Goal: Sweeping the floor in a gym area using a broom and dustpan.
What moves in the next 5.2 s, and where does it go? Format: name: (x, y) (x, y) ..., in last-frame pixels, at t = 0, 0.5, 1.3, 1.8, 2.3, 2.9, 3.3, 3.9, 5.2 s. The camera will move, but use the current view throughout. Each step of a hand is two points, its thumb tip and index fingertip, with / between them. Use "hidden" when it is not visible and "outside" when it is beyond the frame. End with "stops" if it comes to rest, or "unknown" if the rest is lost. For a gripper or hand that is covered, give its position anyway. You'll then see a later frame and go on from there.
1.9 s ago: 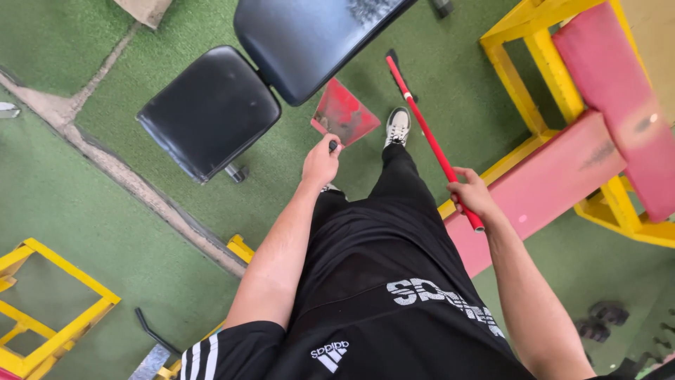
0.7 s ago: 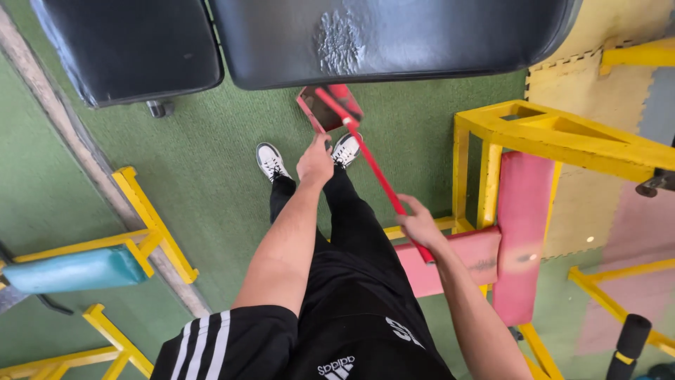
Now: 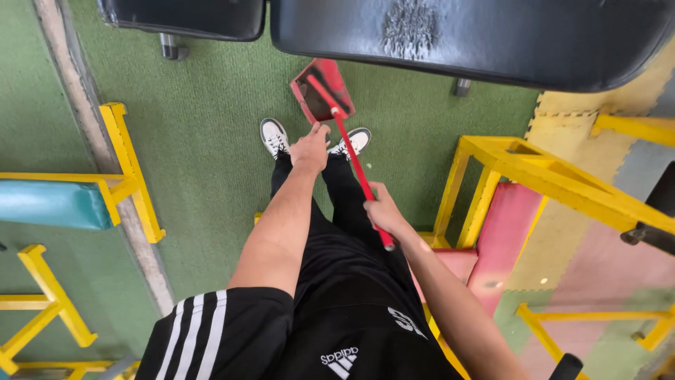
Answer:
red long-handled dustpan: (319, 95) (239, 119) (31, 169) outside outside outside outside outside outside
red broom with black bristles: (352, 156) (308, 159) (98, 141) outside outside outside outside outside outside
left hand: (327, 143)/(326, 132) (251, 166)/(248, 156) (69, 193)/(65, 188) outside outside outside outside outside outside
right hand: (367, 205)/(366, 186) (338, 208)/(339, 183) (149, 179)/(146, 152) (13, 48)/(19, 17) outside outside outside outside outside

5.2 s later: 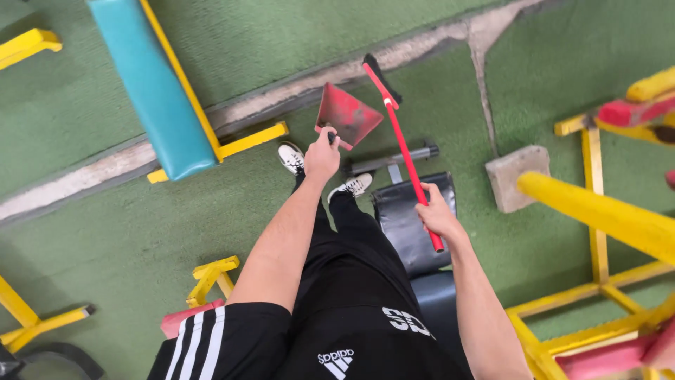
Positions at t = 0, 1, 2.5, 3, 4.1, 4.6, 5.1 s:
red long-handled dustpan: (346, 117) (145, 74) (132, 39) (129, 44) (127, 19) (129, 8) outside
red broom with black bristles: (404, 150) (227, 77) outside outside outside outside (234, 7)
left hand: (337, 139)/(333, 134) (182, 102)/(176, 95) (167, 42)/(159, 43) (167, 46)/(160, 44) (170, 41)/(165, 34) (173, 22)/(169, 14) (209, 33)/(210, 16)
right hand: (417, 208)/(420, 186) (264, 131)/(268, 106) outside outside outside outside (252, 44)/(255, 29)

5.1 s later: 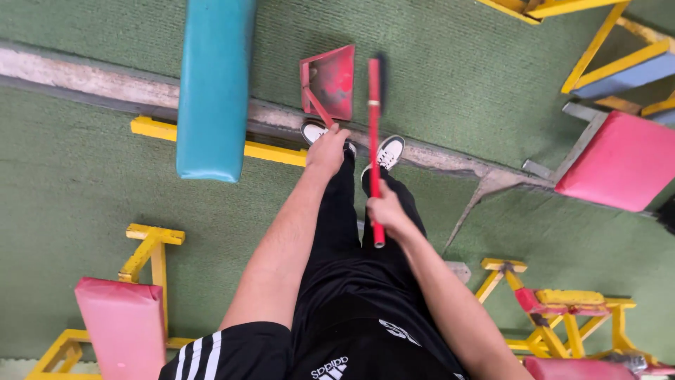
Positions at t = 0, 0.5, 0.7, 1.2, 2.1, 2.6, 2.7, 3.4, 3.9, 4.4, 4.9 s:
red long-handled dustpan: (328, 84) (366, 100) (409, 118) (438, 137) (473, 106) (484, 27) (482, 19) (471, 5) outside outside outside
red broom with black bristles: (374, 148) (469, 185) (516, 186) (464, 206) (488, 178) (567, 108) (533, 94) (557, 94) (521, 83) (603, 44) outside
left hand: (337, 148)/(347, 134) (376, 163)/(382, 152) (404, 174)/(411, 167) (431, 181)/(440, 173) (469, 149)/(470, 142) (472, 72)/(472, 64) (471, 61)/(473, 51) (454, 64)/(454, 55) (454, 52)/(452, 36) (471, 34)/(457, 26) outside
right hand: (374, 202)/(379, 177) (488, 249)/(484, 223) (512, 241)/(514, 219) (469, 259)/(465, 230) (494, 238)/(494, 209) (537, 143)/(542, 130) (501, 134)/(502, 122) (523, 139)/(529, 124) (541, 160)/(529, 124) (650, 139)/(626, 92) outside

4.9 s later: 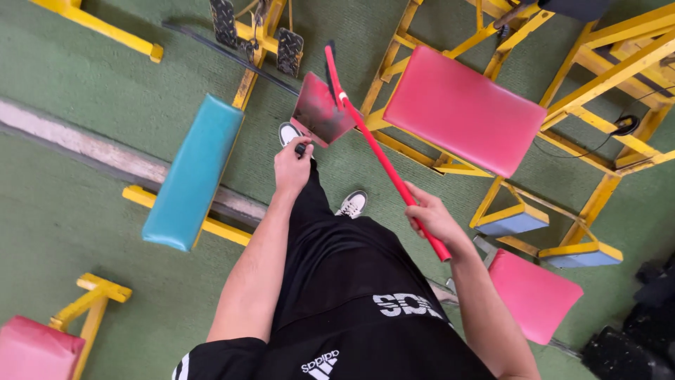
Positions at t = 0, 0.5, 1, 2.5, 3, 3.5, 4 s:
red long-handled dustpan: (321, 113) (316, 16) outside outside outside outside outside
red broom with black bristles: (380, 153) (356, 45) (368, 1) outside outside outside outside
left hand: (311, 144)/(307, 138) (290, 59)/(288, 45) (289, 2)/outside outside outside outside outside
right hand: (408, 212)/(405, 180) (356, 108)/(367, 82) (360, 56)/(375, 38) outside outside outside (423, 3)/outside

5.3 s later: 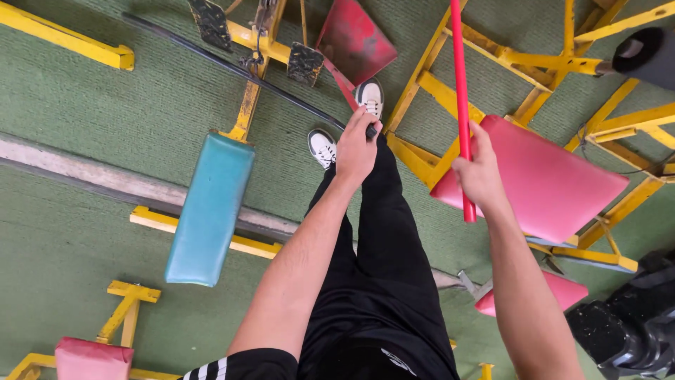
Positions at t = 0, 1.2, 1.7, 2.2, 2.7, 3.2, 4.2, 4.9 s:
red long-handled dustpan: (352, 44) (370, 123) (364, 130) (386, 161) (381, 258) (380, 318) (451, 321) (444, 278)
red broom with black bristles: (462, 103) (446, 144) (403, 165) (421, 221) (424, 317) outside (486, 359) (432, 320)
left hand: (378, 125)/(374, 122) (391, 174)/(386, 172) (390, 181)/(386, 175) (380, 214)/(374, 207) (362, 300)/(354, 293) (366, 334)/(358, 326) (431, 340)/(429, 333) (431, 308)/(433, 303)
right hand: (456, 164)/(472, 122) (478, 223)/(474, 182) (417, 228)/(418, 200) (430, 311)/(437, 273) outside/(432, 352) outside outside/(487, 376) (421, 364)/(427, 342)

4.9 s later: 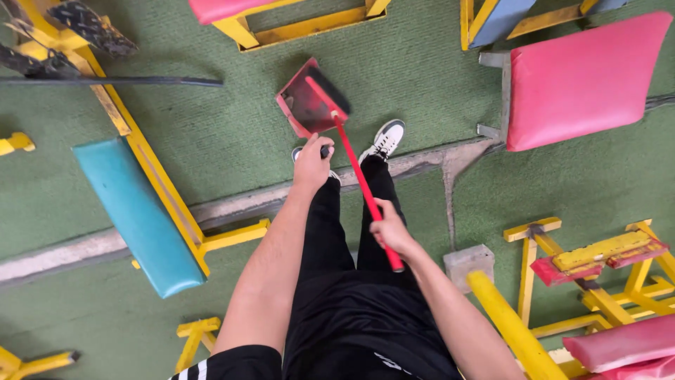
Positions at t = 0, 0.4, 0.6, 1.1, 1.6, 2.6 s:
red long-handled dustpan: (309, 102) (341, 89) (360, 82) (400, 71) (503, 8) outside
red broom with black bristles: (358, 169) (473, 98) (422, 121) (500, 133) (567, 45) outside
left hand: (331, 151)/(330, 144) (351, 134)/(346, 133) (370, 133)/(364, 132) (425, 116)/(416, 119) (497, 73)/(485, 72) outside
right hand: (374, 227)/(375, 200) (482, 169)/(485, 141) (423, 185)/(428, 161) (535, 201)/(523, 168) (596, 131)/(587, 93) outside

